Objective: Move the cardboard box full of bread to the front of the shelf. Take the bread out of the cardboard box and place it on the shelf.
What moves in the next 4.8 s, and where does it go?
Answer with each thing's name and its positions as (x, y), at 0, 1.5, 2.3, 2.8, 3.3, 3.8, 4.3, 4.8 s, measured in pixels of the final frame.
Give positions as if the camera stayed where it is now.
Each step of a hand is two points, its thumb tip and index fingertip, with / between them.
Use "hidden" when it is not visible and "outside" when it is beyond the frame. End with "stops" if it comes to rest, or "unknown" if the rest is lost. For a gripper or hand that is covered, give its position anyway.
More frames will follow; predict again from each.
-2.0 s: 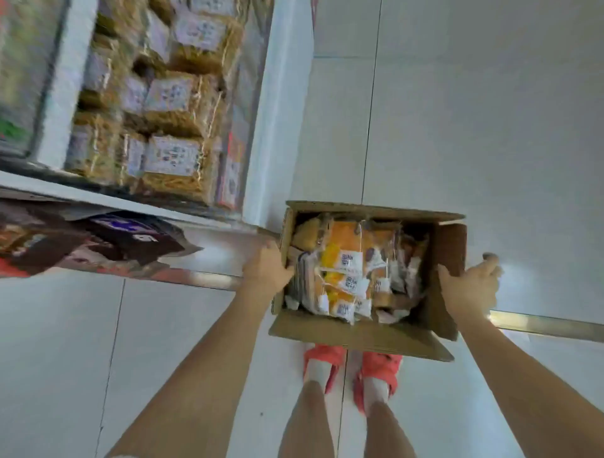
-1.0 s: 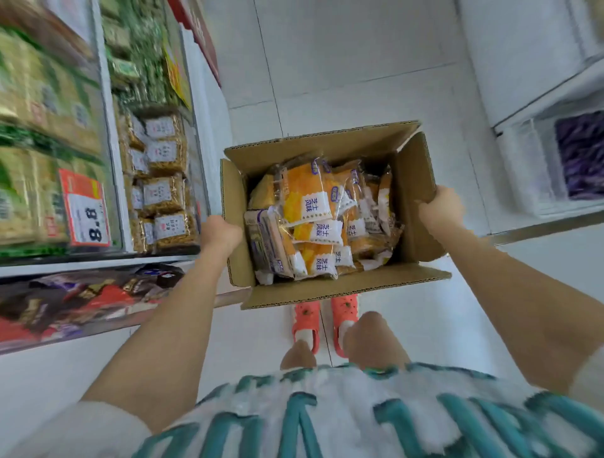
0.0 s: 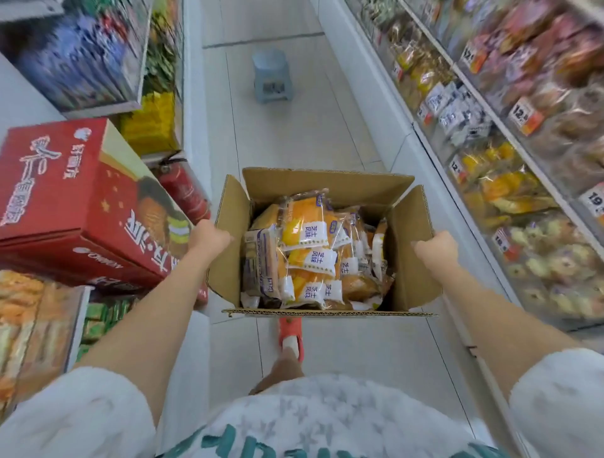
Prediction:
open cardboard box: (323, 244) outside outside outside outside (335, 0) outside outside
orange cheese toast packet: (306, 221) (306, 221) (306, 221) (306, 221) (306, 221) (306, 221) (306, 221) (336, 41)
left hand: (233, 238)/(218, 233) outside outside outside (325, 24)/(325, 24) (332, 37)/(332, 35) (334, 36)/(333, 37) (337, 47)/(346, 47)
right hand: (415, 243)/(422, 245) outside outside (338, 15)/(341, 21) (339, 52)/(339, 56) (344, 65)/(345, 71) (343, 62)/(347, 65) (337, 50)/(341, 50)

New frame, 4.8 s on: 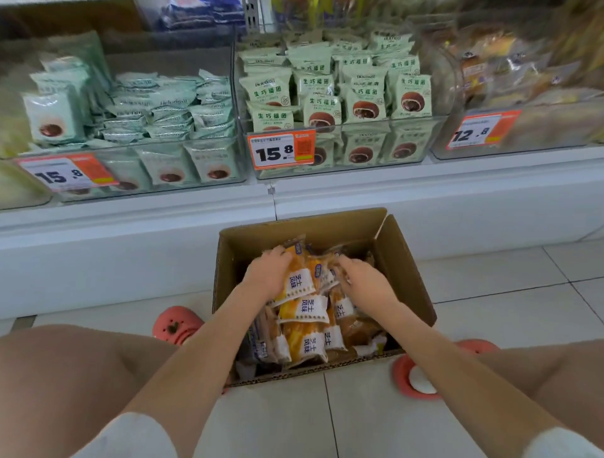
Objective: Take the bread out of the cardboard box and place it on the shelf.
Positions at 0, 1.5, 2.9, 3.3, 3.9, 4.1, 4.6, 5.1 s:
orange cheese toast packet: (294, 272) outside outside outside stops
orange cheese toast packet: (304, 307) (304, 307) (304, 307) (304, 307) (304, 307) (304, 307) (309, 291) (307, 176)
left hand: (280, 275)/(290, 248) outside outside outside (281, 201)/(290, 185) (277, 274)/(284, 258) (309, 270)/(282, 234) (306, 174)/(301, 157)
right hand: (337, 275)/(333, 262) outside outside outside (348, 189)/(338, 193) (317, 292)/(325, 259) (320, 290)/(329, 285) (320, 202)/(324, 179)

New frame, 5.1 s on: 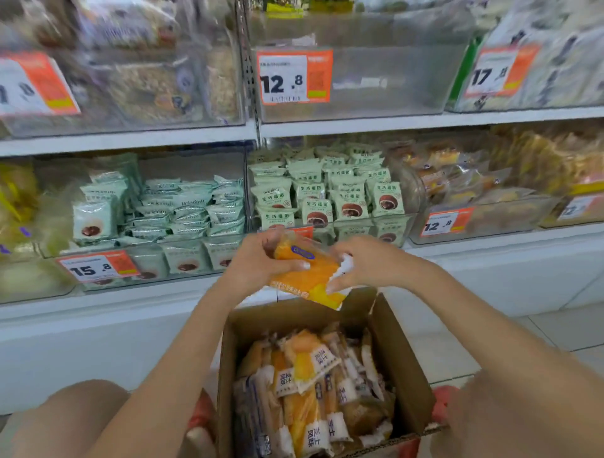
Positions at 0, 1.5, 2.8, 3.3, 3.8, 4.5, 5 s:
orange cheese toast packet: (310, 270) (287, 59) (283, 31) hidden hidden hidden hidden
orange cheese toast packet: (308, 359) (308, 359) (308, 359) (308, 356) (308, 354) (323, 349) (322, 310)
left hand: (308, 267)/(303, 253) (285, 30)/(281, 60) (276, 158)/(308, 115) (293, 332)/(301, 319) (308, 362)/(294, 360) (322, 363)/(313, 358) (314, 317)/(312, 312)
right hand: (320, 290)/(322, 270) (292, 53)/(325, 34) (342, 176)/(334, 174) (330, 371)/(327, 344) (327, 380)/(332, 341) (336, 335)/(347, 342) (327, 300)/(325, 292)

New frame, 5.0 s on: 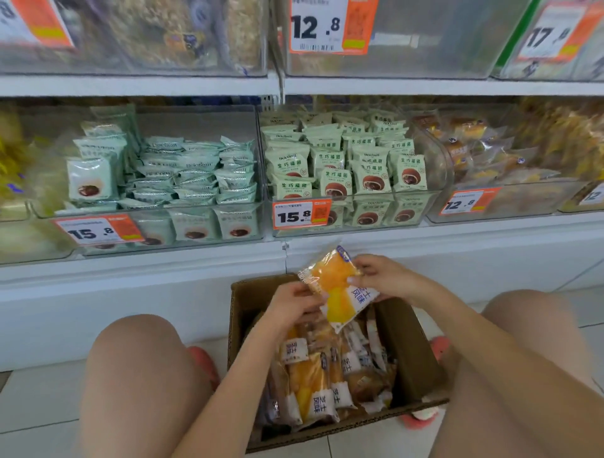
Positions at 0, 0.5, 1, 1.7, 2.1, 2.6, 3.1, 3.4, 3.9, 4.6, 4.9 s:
orange cheese toast packet: (338, 287) outside outside outside outside stops
orange cheese toast packet: (312, 387) (312, 387) (312, 387) (312, 387) (312, 387) (312, 387) (314, 388) (316, 378) (321, 294) (324, 295) (335, 236)
left hand: (329, 294)/(325, 288) outside outside/(328, 5) outside/(329, 2) (338, 23)/outside (295, 311)/(302, 296) (293, 346)/(297, 344) (294, 347)/(299, 333) (291, 278)/(301, 293) (273, 271)/(293, 290) (285, 198)/(294, 236)
right hand: (344, 278)/(341, 269) outside outside (307, 0)/outside outside (352, 329)/(353, 308) (310, 384)/(322, 388) (320, 373)/(322, 364) (353, 272)/(346, 272) (359, 281)/(347, 286) (389, 198)/(384, 193)

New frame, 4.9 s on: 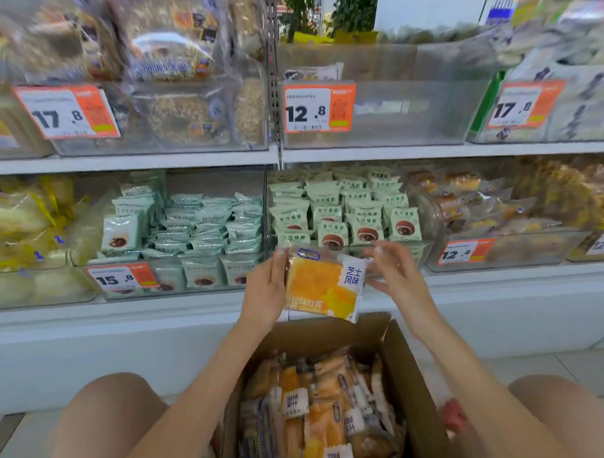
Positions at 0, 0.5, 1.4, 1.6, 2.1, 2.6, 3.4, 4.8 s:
orange cheese toast packet: (325, 284) outside (313, 88) (311, 84) (304, 63) stops
orange cheese toast packet: (327, 430) (327, 430) (327, 430) (327, 430) (327, 430) (327, 430) (340, 409) (340, 188)
left hand: (280, 249)/(287, 283) (307, 18)/(307, 59) (313, 61)/(305, 87) (313, 60)/(305, 85) (313, 155)/(332, 146) (283, 389)/(290, 375) (326, 409)/(316, 354) (297, 138)/(312, 175)
right hand: (373, 250)/(371, 244) outside (309, 85)/(317, 49) (310, 77)/(322, 56) (391, 125)/(388, 127) (345, 399)/(351, 382) (331, 402)/(326, 384) (342, 179)/(343, 164)

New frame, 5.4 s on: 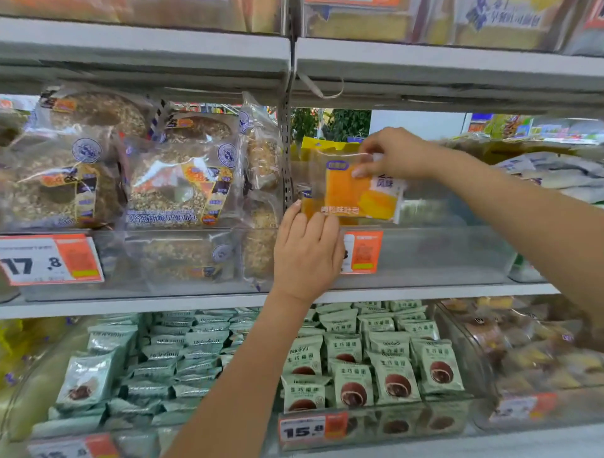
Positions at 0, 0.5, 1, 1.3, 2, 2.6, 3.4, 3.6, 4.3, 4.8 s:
orange cheese toast packet: (359, 187) (324, 205) (334, 208) (334, 208) hidden hidden hidden hidden hidden hidden
left hand: (331, 223)/(323, 225) (333, 224)/(325, 226) (333, 228)/(329, 217) (334, 400)/(352, 378) outside outside outside outside outside outside
right hand: (349, 176)/(366, 168) (321, 211)/(328, 187) (395, 164)/(398, 169) (395, 398)/(398, 389) outside outside outside outside outside outside

